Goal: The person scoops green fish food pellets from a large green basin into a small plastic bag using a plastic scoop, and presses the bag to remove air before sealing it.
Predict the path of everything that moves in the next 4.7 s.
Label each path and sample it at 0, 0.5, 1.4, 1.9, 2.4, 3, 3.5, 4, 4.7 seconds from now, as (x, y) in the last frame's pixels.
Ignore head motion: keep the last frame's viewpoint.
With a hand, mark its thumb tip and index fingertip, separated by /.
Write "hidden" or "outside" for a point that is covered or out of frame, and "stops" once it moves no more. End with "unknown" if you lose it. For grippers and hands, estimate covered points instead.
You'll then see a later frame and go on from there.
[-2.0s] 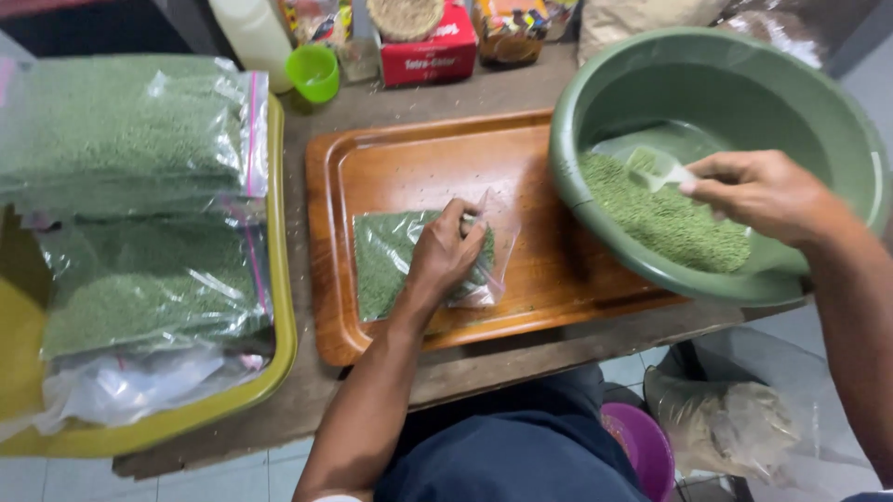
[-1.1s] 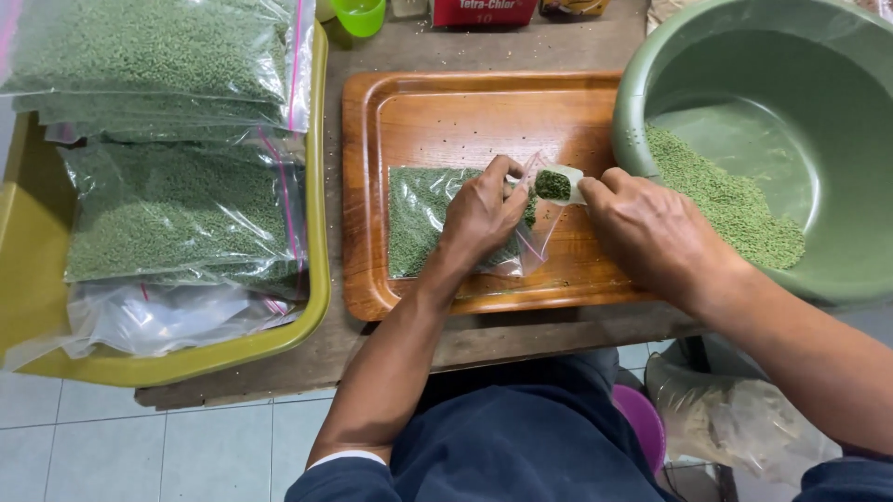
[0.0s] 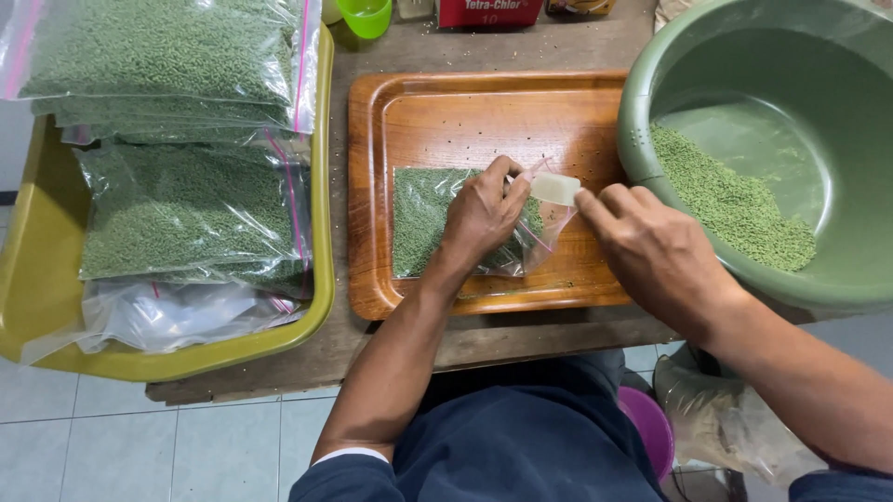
white plastic scoop: (560, 191) (746, 123) (792, 150) (765, 160) (750, 168) (748, 169) (745, 169) (727, 187) (736, 209)
left hand: (528, 179)/(523, 183) (533, 203)/(522, 171) (519, 243)/(502, 181) (558, 162)/(537, 160) (477, 145)/(444, 114) (492, 123)/(466, 84) (506, 170)/(498, 169) (484, 172)/(479, 179) (566, 223)/(606, 203)
right hand: (614, 225)/(587, 200) (759, 173)/(754, 162) (818, 161)/(805, 164) (789, 169)/(785, 159) (775, 179)/(769, 166) (775, 180)/(767, 168) (758, 185)/(760, 179) (748, 199)/(744, 188) (765, 186)/(748, 204)

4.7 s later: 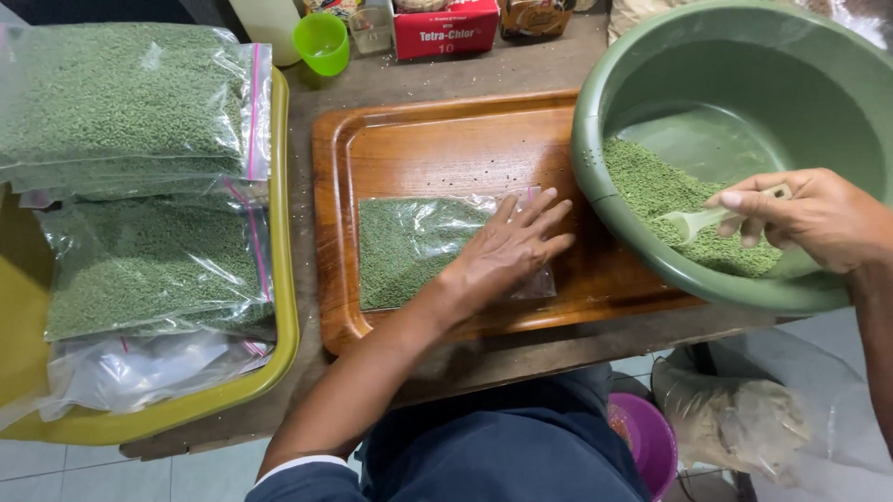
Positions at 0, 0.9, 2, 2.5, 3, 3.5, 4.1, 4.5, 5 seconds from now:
white plastic scoop: (700, 220) (653, 182) (511, 224) (512, 253) (512, 271) (514, 246) (488, 240) (503, 232) (484, 227)
left hand: (534, 246)/(572, 223) (480, 250)/(484, 252) (484, 244)/(490, 249) (481, 245)/(499, 240) (458, 287)/(440, 240) (453, 302)/(436, 245) (437, 305)/(419, 256) stops
right hand: (725, 197)/(712, 214) (722, 155)/(690, 164) (531, 253)/(524, 240) (529, 262)/(526, 253) (538, 268)/(528, 261) (535, 276)/(522, 257) (515, 267)/(500, 258) (528, 255)/(522, 247) (506, 253)/(497, 241)

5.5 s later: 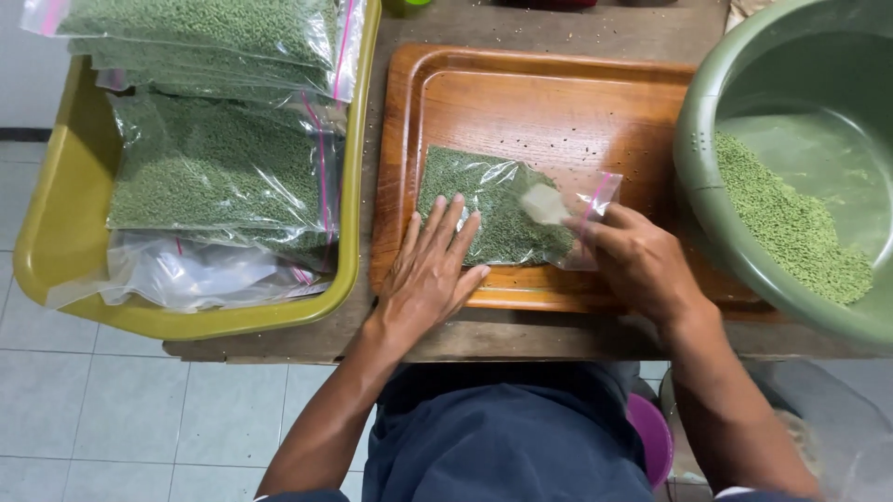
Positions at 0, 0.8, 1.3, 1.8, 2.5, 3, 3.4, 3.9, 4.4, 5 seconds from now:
white plastic scoop: (555, 211) (579, 219) (551, 224) (558, 248) (589, 217) (595, 207) (582, 206) (586, 222) (587, 249) (578, 201)
left hand: (488, 271)/(476, 219) (496, 268)/(484, 216) (494, 270)/(485, 215) (496, 269)/(487, 223) (501, 263)/(489, 216) (530, 217)/(511, 166) (537, 241)/(518, 165) (528, 263)/(523, 169) (520, 268)/(523, 172) (513, 267)/(508, 160)
right hand: (587, 241)/(574, 235) (609, 257)/(596, 241) (585, 251)/(571, 234) (594, 259)/(579, 251) (625, 231)/(611, 223) (608, 238)/(608, 218) (604, 236)/(606, 215) (612, 245)/(614, 227) (618, 267)/(613, 258) (603, 218)/(603, 204)

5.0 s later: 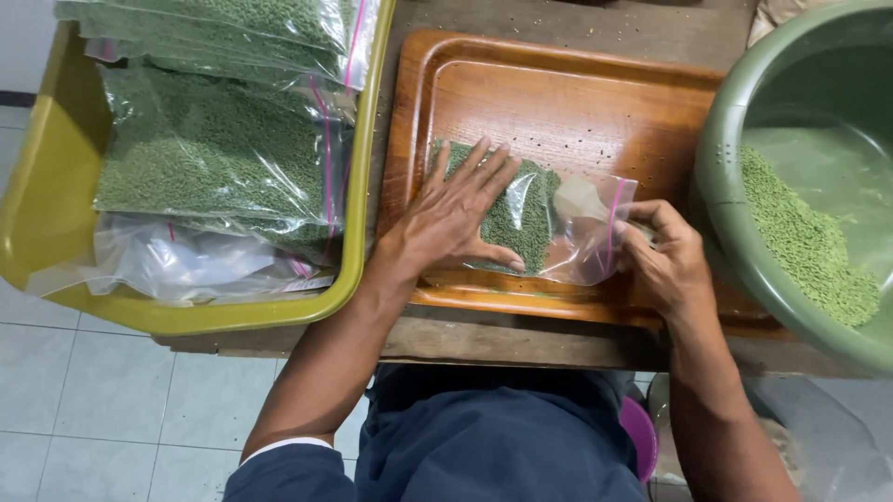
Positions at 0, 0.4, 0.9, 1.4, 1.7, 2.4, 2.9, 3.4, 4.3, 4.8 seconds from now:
white plastic scoop: (590, 205) (590, 192) (584, 191) (585, 206) (592, 215) (601, 217) (593, 201) (596, 205) (577, 234) (583, 258)
left hand: (519, 270)/(521, 158) (521, 273)/(523, 166) (520, 270)/(528, 167) (518, 275)/(530, 171) (519, 276)/(532, 172) (574, 171)/(575, 172) (593, 170)/(597, 176) (597, 168)/(599, 178) (518, 244)/(510, 182) (513, 276)/(515, 215)
right hand: (615, 225)/(616, 210) (619, 216)/(622, 198) (607, 216)/(610, 199) (616, 234)/(618, 216) (629, 239)/(630, 221) (638, 235)/(641, 221) (643, 217)/(645, 202) (647, 229)/(649, 206) (627, 258)/(623, 242) (638, 274)/(632, 258)

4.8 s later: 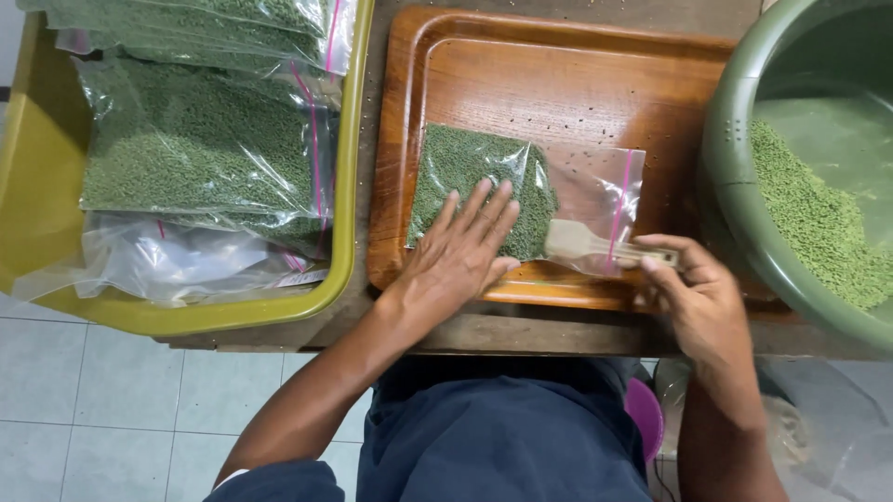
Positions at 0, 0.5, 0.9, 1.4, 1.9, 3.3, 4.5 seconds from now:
white plastic scoop: (589, 244) (596, 233) (576, 217) (574, 194) (591, 206) (813, 201) (865, 193)
left hand: (516, 264)/(517, 201) (529, 254)/(524, 181) (538, 240)/(512, 164) (544, 242)/(528, 155) (543, 247)/(527, 156) (565, 288)/(598, 156) (555, 246)/(580, 152)
right hand: (646, 260)/(641, 243) (654, 248)/(648, 232) (635, 235)/(633, 210) (633, 207)/(632, 180) (641, 236)/(645, 207) (863, 203)/(854, 217) outside

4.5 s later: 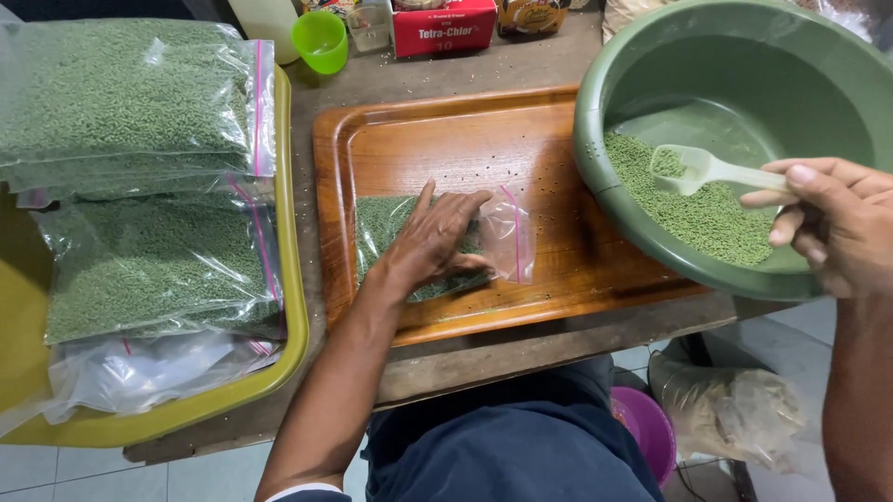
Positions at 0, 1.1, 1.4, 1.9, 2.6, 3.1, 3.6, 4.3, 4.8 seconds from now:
white plastic scoop: (702, 170) (527, 229) (535, 221) (652, 170) (685, 203) (687, 195) (670, 180) (553, 214) (551, 210)
left hand: (491, 273)/(487, 191) (483, 266)/(486, 198) (482, 266)/(486, 197) (486, 270)/(484, 198) (493, 296)/(493, 194) (488, 283)/(491, 190) stops
right hand: (792, 169)/(768, 175) (563, 257)/(555, 240) (570, 262)/(556, 247) (689, 228)/(696, 205) (719, 198)/(710, 204) (754, 179)/(738, 184) (754, 175)/(733, 175) (591, 235)/(588, 217) (578, 254)/(576, 231)

